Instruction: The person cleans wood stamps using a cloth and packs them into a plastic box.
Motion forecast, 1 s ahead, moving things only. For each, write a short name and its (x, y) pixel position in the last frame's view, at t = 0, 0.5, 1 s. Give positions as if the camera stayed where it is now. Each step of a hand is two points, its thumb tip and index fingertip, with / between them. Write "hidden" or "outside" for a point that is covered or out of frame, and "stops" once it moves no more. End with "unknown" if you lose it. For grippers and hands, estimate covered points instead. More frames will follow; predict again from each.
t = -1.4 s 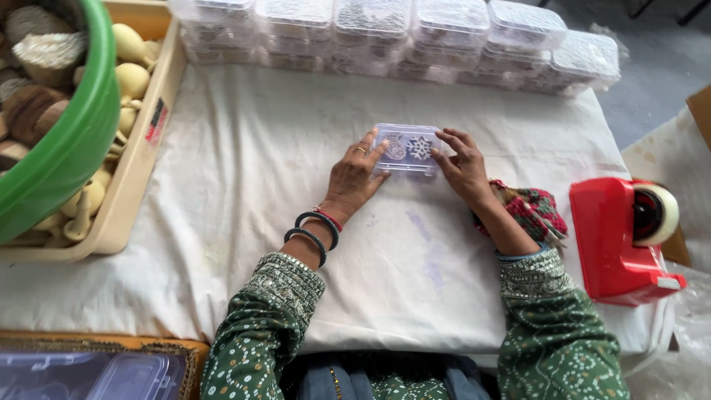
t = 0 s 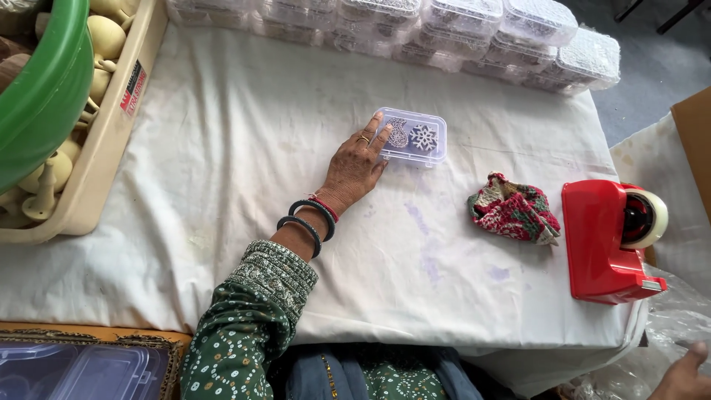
right hand: (680, 354)/(701, 374) (686, 340)/(694, 343) (624, 348)/(641, 340)

